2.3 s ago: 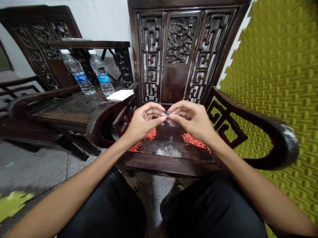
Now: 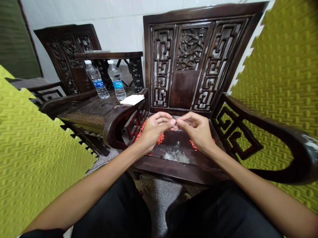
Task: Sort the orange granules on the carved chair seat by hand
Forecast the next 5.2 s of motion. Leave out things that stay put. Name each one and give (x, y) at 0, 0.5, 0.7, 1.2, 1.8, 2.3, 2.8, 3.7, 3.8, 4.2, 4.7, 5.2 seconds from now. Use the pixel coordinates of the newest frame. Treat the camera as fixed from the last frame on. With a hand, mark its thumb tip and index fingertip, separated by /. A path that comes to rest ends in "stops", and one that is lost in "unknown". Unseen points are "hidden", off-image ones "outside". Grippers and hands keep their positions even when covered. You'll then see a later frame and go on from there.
left hand: (179, 122)/(172, 119) (177, 121)/(171, 118) (177, 122)/(171, 118) (177, 123)/(171, 119) (175, 132)/(176, 126) (189, 164)/(206, 154) (193, 154)/(208, 150) (198, 158)/(208, 154) (199, 159)/(207, 155) (199, 160)/(205, 157) (172, 142)/(174, 141) (156, 143)/(158, 142)
right hand: (175, 123)/(178, 122) (178, 122)/(177, 119) (176, 123)/(178, 121) (175, 124)/(176, 121) (180, 124)/(181, 125) (190, 138)/(190, 138) (199, 124)/(189, 138) (192, 151)/(191, 148) (191, 151)/(191, 149) (191, 149)/(193, 148) (177, 138)/(172, 136) (173, 157)/(172, 152)

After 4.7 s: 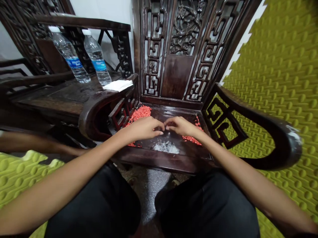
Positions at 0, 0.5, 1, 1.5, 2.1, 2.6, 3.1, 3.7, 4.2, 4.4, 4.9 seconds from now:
small orange granule: hidden hidden hidden hidden hidden (142, 154) (147, 144) (151, 142) (152, 140) (153, 139) (155, 137)
left hand: (161, 133)/(164, 132) (146, 134)/(148, 133) (147, 136)/(148, 136) (150, 128)/(146, 132) (131, 173)/(133, 172) (139, 160)/(140, 155) (110, 217)/(108, 205) (123, 203)/(116, 189) (120, 198)/(117, 186) (121, 195)/(118, 184) (120, 194)/(114, 183)
right hand: (167, 128)/(163, 127) (163, 148)/(162, 143) (166, 146)/(163, 146) (167, 143)/(163, 145) (149, 151)/(146, 149) (143, 155)/(142, 158) (147, 146)/(148, 147) (152, 144)/(152, 146) (154, 141)/(154, 143) (155, 140)/(155, 142) (156, 138)/(156, 140)

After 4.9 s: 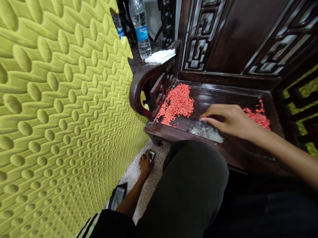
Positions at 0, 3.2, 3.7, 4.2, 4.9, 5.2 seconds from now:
small orange granule: (200, 118) (217, 110) (218, 109) (218, 109) (269, 76) (229, 96)
right hand: (202, 120)/(200, 121) (220, 112)/(218, 114) (220, 110)/(218, 112) (221, 109)/(218, 112) (273, 77)/(263, 83) (231, 99)/(226, 101)

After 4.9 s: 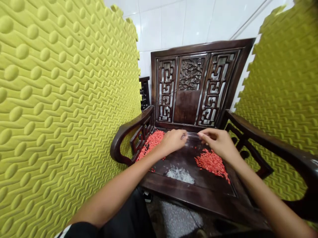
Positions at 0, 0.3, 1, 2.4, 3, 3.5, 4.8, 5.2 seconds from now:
small orange granule: (198, 134) (184, 144) (181, 144) (184, 133) (181, 134) (179, 135) (186, 141) (187, 140)
left hand: (184, 139)/(188, 140) (167, 141)/(169, 141) (183, 141)/(182, 146) (185, 134)/(184, 133) (182, 134)/(181, 133) (181, 135)/(180, 134) (189, 142)/(186, 140) (189, 140)/(188, 139)
right hand: (199, 135)/(198, 137) (185, 146)/(183, 147) (181, 142)/(181, 145) (181, 173)/(178, 173) (182, 169)/(178, 169) (180, 167)/(175, 168) (191, 139)/(190, 140) (190, 140)/(188, 136)

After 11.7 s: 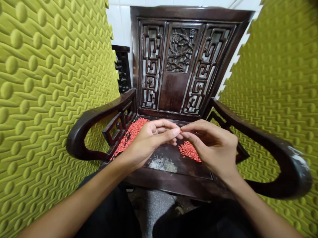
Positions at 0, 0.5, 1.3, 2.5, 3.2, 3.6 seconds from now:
small orange granule: (180, 132) (181, 133) (183, 136) (183, 136) (186, 136) (185, 139)
left hand: (183, 132)/(181, 132) (183, 133)/(182, 136) (185, 135)/(184, 137) (185, 135)/(182, 137) (188, 135)/(187, 139) (188, 138)/(186, 141)
right hand: (183, 134)/(181, 131) (184, 136)/(183, 136) (183, 136)/(186, 137) (185, 139)/(184, 140) (188, 138)/(189, 137) (188, 142)/(186, 143)

